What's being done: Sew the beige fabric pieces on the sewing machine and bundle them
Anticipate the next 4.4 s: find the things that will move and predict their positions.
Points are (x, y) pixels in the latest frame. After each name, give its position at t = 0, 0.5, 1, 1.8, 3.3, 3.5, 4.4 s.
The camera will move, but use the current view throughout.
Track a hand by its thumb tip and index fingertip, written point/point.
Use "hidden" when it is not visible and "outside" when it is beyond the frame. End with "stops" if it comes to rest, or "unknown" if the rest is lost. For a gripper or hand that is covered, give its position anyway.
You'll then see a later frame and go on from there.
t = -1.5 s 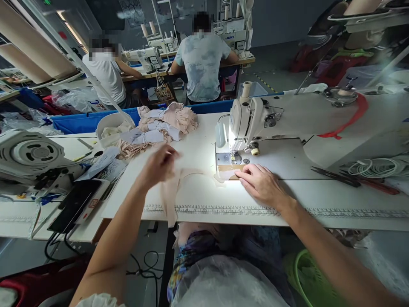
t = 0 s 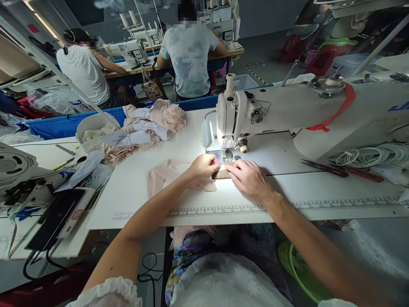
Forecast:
beige fabric strip: (170, 174) (169, 173) (168, 172) (168, 171) (201, 241) (188, 230) hidden
left hand: (216, 167)/(214, 169) (219, 176)/(224, 174) (220, 171)/(220, 168) (222, 169)/(220, 168) (167, 239)/(160, 242) (177, 230)/(177, 228) (186, 240)/(187, 238)
right hand: (231, 171)/(226, 172) (228, 172)/(226, 174) (239, 163)/(231, 160) (238, 150)/(241, 160) unknown

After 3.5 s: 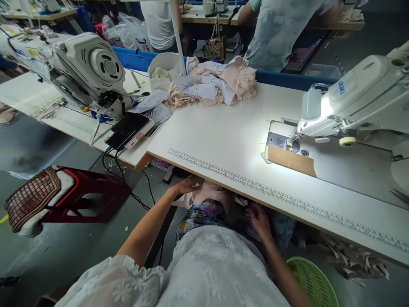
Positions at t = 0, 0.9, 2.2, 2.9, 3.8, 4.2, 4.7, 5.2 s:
bundle of beige fabric pieces: (206, 197) (209, 196) (211, 199) (211, 204) (206, 207) (186, 217) hidden hidden
left hand: (203, 188)/(201, 187) (206, 200)/(206, 199) (209, 203)/(213, 196) (205, 203)/(206, 201) (204, 208)/(201, 205) (196, 212)/(196, 213) unknown
right hand: (246, 205)/(246, 205) (218, 203)/(216, 199) (219, 204)/(216, 203) (218, 205)/(215, 201) (219, 206)/(219, 204) (209, 205)/(203, 203) (154, 110)/(149, 108) (159, 104)/(154, 106)

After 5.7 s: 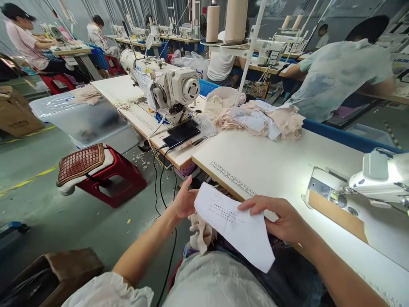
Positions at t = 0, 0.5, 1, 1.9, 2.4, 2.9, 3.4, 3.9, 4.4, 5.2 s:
bundle of beige fabric pieces: (202, 232) (203, 226) (203, 219) (205, 212) (195, 229) (193, 219) (192, 209) (197, 190) (198, 196) (198, 206)
white paper pattern label: (235, 223) (220, 209) (207, 216) (215, 228) (204, 220) (192, 189) (192, 176) (188, 174) (190, 178) (194, 185)
thin rubber band: hidden hidden hidden hidden hidden hidden hidden hidden (200, 122) (212, 146)
left hand: (196, 172)/(214, 194) (215, 196)/(213, 200) (211, 206)/(215, 202) (218, 215)/(213, 226) (190, 199)/(202, 192) (183, 203)/(201, 190) (180, 180)/(196, 173) (186, 170)/(194, 170) unknown
right hand: (253, 211)/(252, 216) (240, 224)/(230, 213) (213, 215)/(212, 211) (208, 223)/(203, 219) (201, 218)/(193, 214) (188, 183)/(198, 190) (185, 172)/(194, 174) (198, 141)/(204, 150) (195, 120)/(197, 121) (212, 142)/(213, 149)

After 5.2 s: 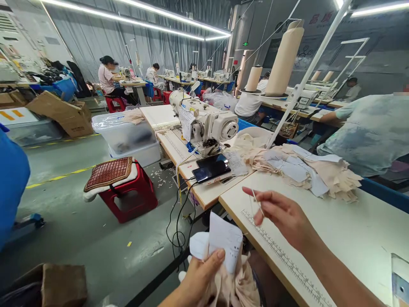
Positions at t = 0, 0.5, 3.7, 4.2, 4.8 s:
bundle of beige fabric pieces: (230, 281) outside outside outside (227, 295)
white paper pattern label: (222, 240) (261, 296) outside outside outside
thin rubber band: (257, 203) outside hidden hidden outside
left hand: (223, 245)/(226, 234) outside/(274, 287) outside outside outside
right hand: (259, 200)/(256, 205) outside/(260, 267) unknown

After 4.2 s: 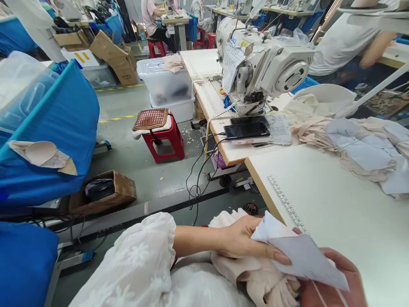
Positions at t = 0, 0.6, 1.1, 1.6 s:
bundle of beige fabric pieces: (252, 264) (229, 227) (232, 242) (250, 255)
white paper pattern label: (299, 254) (272, 258) (270, 275) (295, 226)
thin rubber band: hidden (275, 258) (265, 289) hidden
left hand: (290, 264)/(295, 258) (258, 262)/(254, 256) outside/(251, 292) (310, 249)/(289, 239)

